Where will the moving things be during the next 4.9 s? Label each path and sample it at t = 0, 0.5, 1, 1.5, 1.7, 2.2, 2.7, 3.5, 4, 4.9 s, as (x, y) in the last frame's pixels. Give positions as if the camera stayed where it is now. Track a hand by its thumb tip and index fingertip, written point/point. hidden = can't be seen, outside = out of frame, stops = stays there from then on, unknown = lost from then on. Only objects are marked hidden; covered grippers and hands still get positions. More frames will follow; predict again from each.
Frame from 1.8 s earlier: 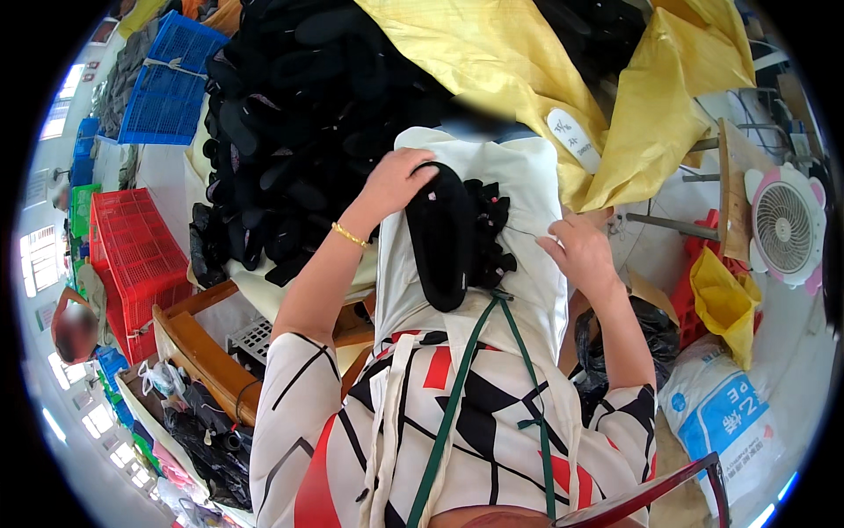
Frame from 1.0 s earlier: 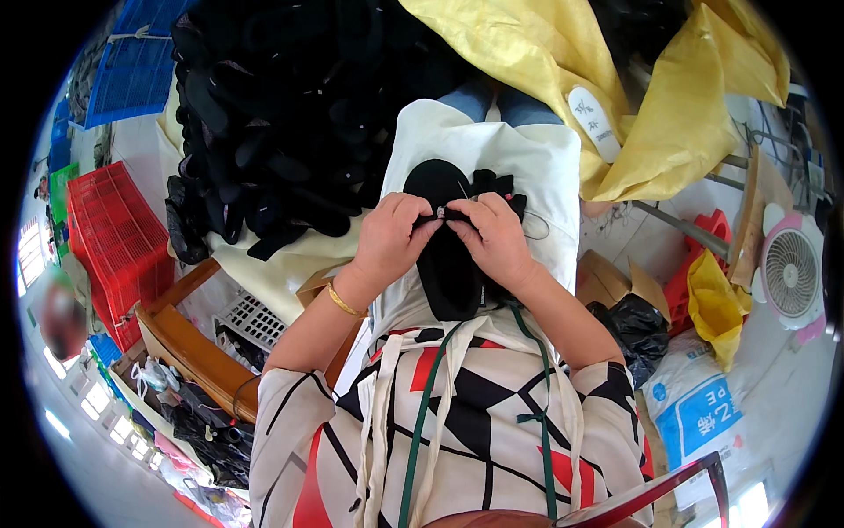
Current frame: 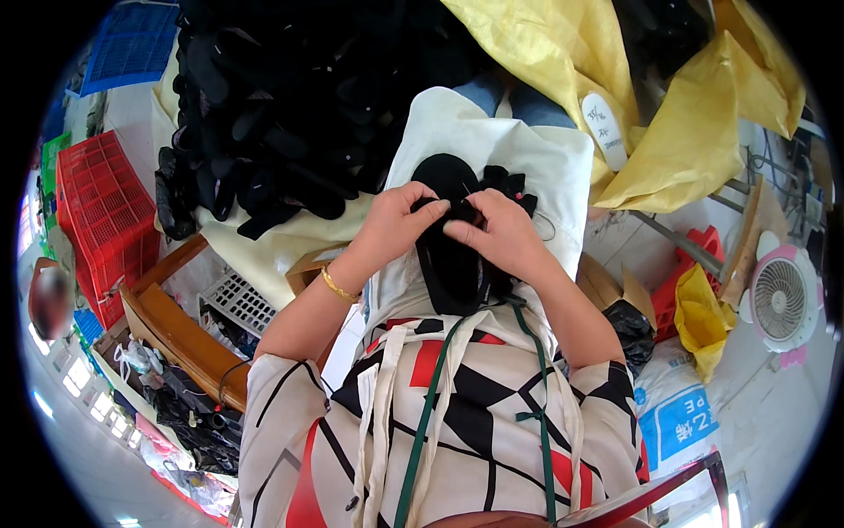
black cloth shoe: (451, 238) (453, 238) (457, 244) (464, 258) (475, 273) (471, 259) (449, 250) (451, 245) stops
black bow with silver centre: (450, 207) (445, 195) (448, 206) (461, 219) (475, 231) hidden hidden hidden hidden hidden
needle with black thread: (467, 193) (501, 186) (499, 258) (498, 312) (538, 315) (585, 291) (475, 204) (453, 208) stops
left hand: (442, 206)/(436, 208) (443, 185)/(437, 201) (446, 186)/(439, 202) (462, 208)/(450, 209) (470, 224)/(468, 218) (488, 209)/(459, 198) (442, 191)/(429, 199) (443, 188)/(435, 194) stops
right hand: (458, 222)/(471, 216) (507, 177)/(504, 187) (535, 232)/(533, 259) (532, 287)/(519, 302) (551, 314)/(546, 310) (587, 295)/(587, 286) (478, 220)/(480, 217) (464, 233)/(462, 228) stops

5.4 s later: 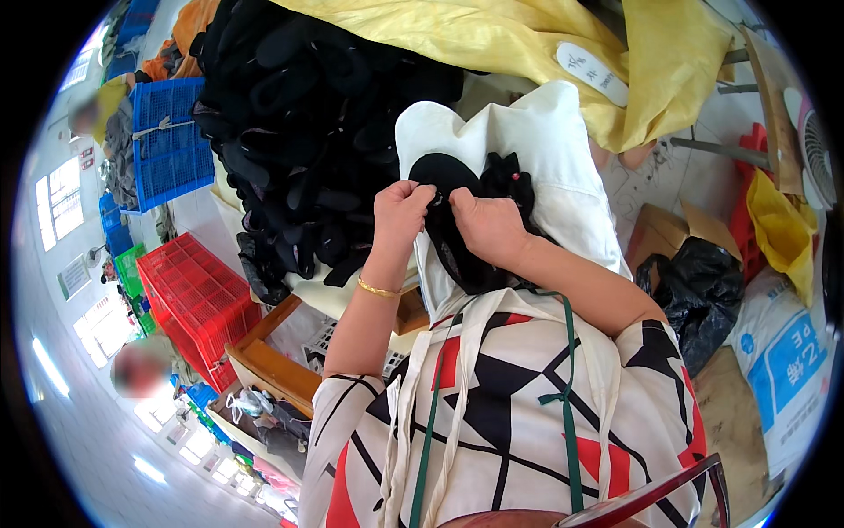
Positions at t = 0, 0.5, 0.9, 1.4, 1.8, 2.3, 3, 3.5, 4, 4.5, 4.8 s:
black cloth shoe: (451, 228) (452, 228) (450, 228) (464, 228) (462, 225) (463, 224) (468, 230) (468, 222) (484, 260) (493, 253) (492, 251)
needle with black thread: (444, 198) (445, 196) (446, 193) (434, 179) (518, 141) (502, 133) (448, 165) (491, 187) (544, 205) (578, 242) (552, 236)
left hand: (432, 186)/(429, 198) (433, 185)/(429, 197) (434, 184)/(431, 195) (437, 185)/(434, 195) (439, 182)/(434, 197) (440, 183)/(430, 191) (452, 203)/(439, 178) (454, 189)/(458, 167) (482, 224)/(494, 200) (500, 231)/(492, 237) (490, 232)/(483, 236)
right hand: (460, 213)/(465, 206) (464, 208)/(466, 200) (460, 207)/(463, 201) (444, 178)/(446, 177) (531, 113)/(528, 131) (526, 146)/(515, 127) (463, 131)/(457, 147) (510, 159)/(513, 180) (551, 197)/(548, 199) (581, 250)/(590, 246) (564, 248)/(567, 238)

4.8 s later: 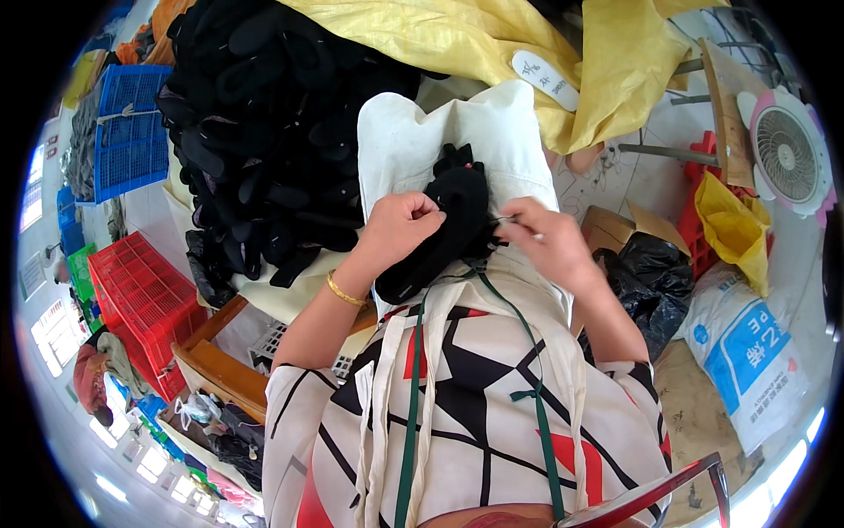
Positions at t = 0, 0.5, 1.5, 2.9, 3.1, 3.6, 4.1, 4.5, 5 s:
needle with black thread: (500, 219) (449, 201) (612, 206) (475, 225) (455, 217) (441, 216) (630, 202) (620, 192) (613, 172)
left hand: (439, 217)/(431, 222) (433, 208)/(428, 212) (434, 214)/(424, 217) (451, 217)/(450, 225) (449, 226)/(444, 233) (442, 216)/(442, 217) (455, 219)/(453, 216) (449, 195)/(445, 191) (446, 176)/(442, 177)
right hand: (512, 231)/(514, 221) (470, 210)/(462, 205) (616, 196)/(616, 205) (480, 242)/(485, 232) (472, 220)/(473, 215) (454, 218)/(453, 213) (632, 193)/(630, 198) (626, 186)/(623, 191) (622, 173)/(618, 178)

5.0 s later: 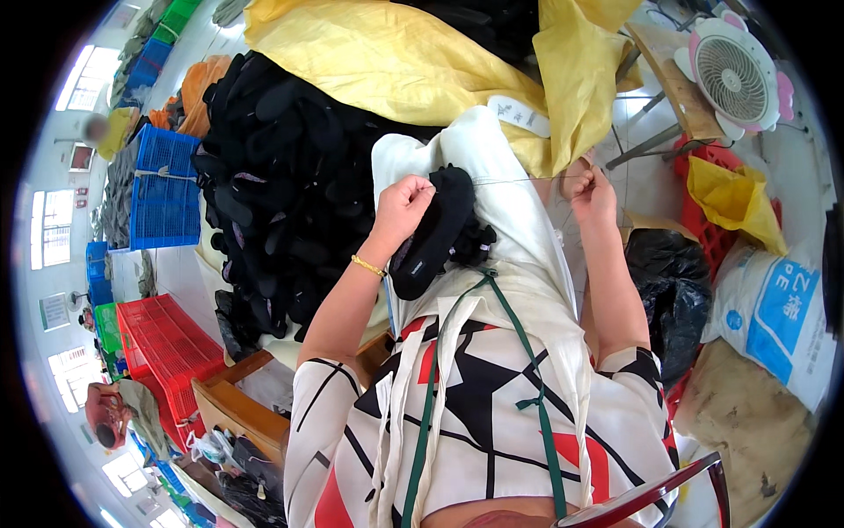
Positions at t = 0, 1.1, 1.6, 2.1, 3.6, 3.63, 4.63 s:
needle with black thread: (585, 168) (575, 114) (466, 187) (429, 189) (426, 190) (426, 190) (618, 181)
small thread snips: (485, 271) (485, 271) (485, 271) (486, 264) (447, 223) (449, 224) (486, 262)
left hand: (432, 191)/(430, 193) (438, 195)/(432, 195) (428, 196)/(425, 198) (436, 194)/(436, 198) (436, 191)/(435, 195) (436, 190)/(435, 194) (451, 249)/(446, 239)
right hand: (594, 166)/(591, 171) (582, 113)/(576, 116) (469, 211)/(479, 206) (495, 271)/(504, 267) (454, 229)/(466, 218) (456, 228)/(468, 215) (623, 174)/(616, 172)

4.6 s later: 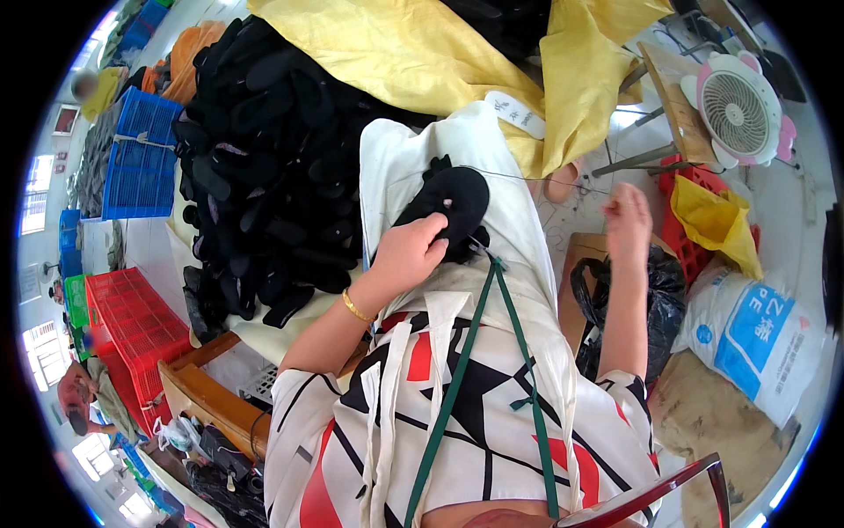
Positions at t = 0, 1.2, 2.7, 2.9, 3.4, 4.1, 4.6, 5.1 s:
black cloth shoe: (442, 218) (420, 260) (449, 69) hidden hidden hidden hidden hidden
black bow with silver centre: (447, 203) (441, 252) (474, 68) hidden hidden hidden hidden hidden
needle with black thread: (615, 194) (458, 227) hidden (475, 56) (563, 183) (425, 223) (431, 243) (448, 227)
black bow with silver centre: hidden hidden hidden hidden (424, 215) (400, 215) (422, 248) (412, 267)
left hand: (444, 243)/(440, 232) (432, 267)/(432, 264) (389, 216)/(388, 215) (386, 222)/(385, 222) (430, 221)/(420, 205) (395, 212)/(393, 210) (424, 254)/(422, 242) (416, 274)/(411, 259)
right hand: (621, 188)/(614, 185) (447, 237)/(461, 241) (507, 84)/(494, 94) (486, 53)/(473, 62) (569, 175)/(556, 181) (428, 230)/(430, 222) (437, 253)/(434, 241) (457, 246)/(448, 233)

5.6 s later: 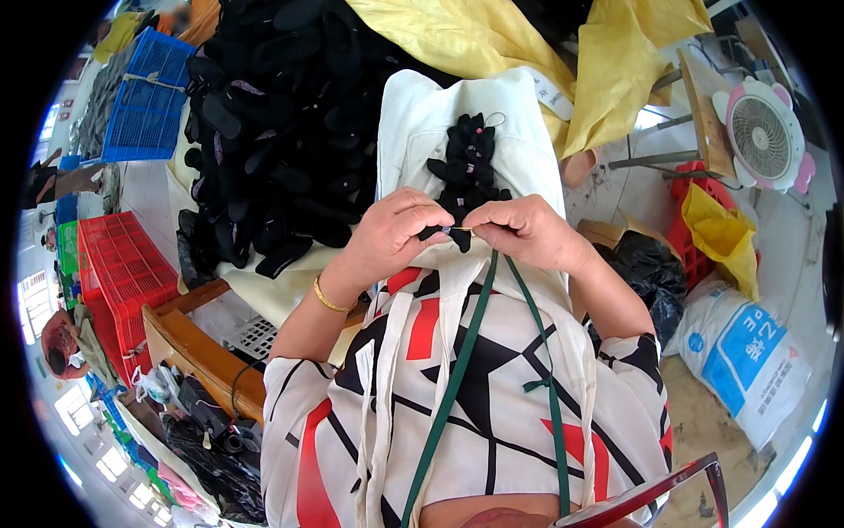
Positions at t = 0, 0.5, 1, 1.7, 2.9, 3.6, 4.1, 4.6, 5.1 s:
needle with black thread: (459, 227) (459, 230) (465, 237) (462, 222) (679, 133) (435, 167) (459, 146) (456, 142) (414, 152)
black bow with silver centre: (446, 231) (447, 237) (455, 247) (458, 228) (419, 182) (432, 166) (454, 149) (448, 142) (410, 157)
black cloth shoe: hidden hidden hidden (321, 229) (321, 229) (321, 229) (329, 227) (343, 227) (362, 173)
left hand: (445, 239)/(446, 221) (448, 244)/(448, 228) (458, 254)/(456, 238) (466, 238)/(459, 224) (417, 188)/(409, 184) (365, 185)/(368, 185) (337, 223)/(326, 225) (342, 222)/(342, 225) (345, 166)/(347, 178)
right hand: (481, 232)/(468, 227) (475, 235)/(465, 234) (472, 244)/(474, 248) (469, 223)/(467, 210) (695, 127)/(684, 134) (439, 175)/(439, 170) (455, 150)/(457, 153) (451, 145)/(454, 149) (413, 167)/(412, 154)

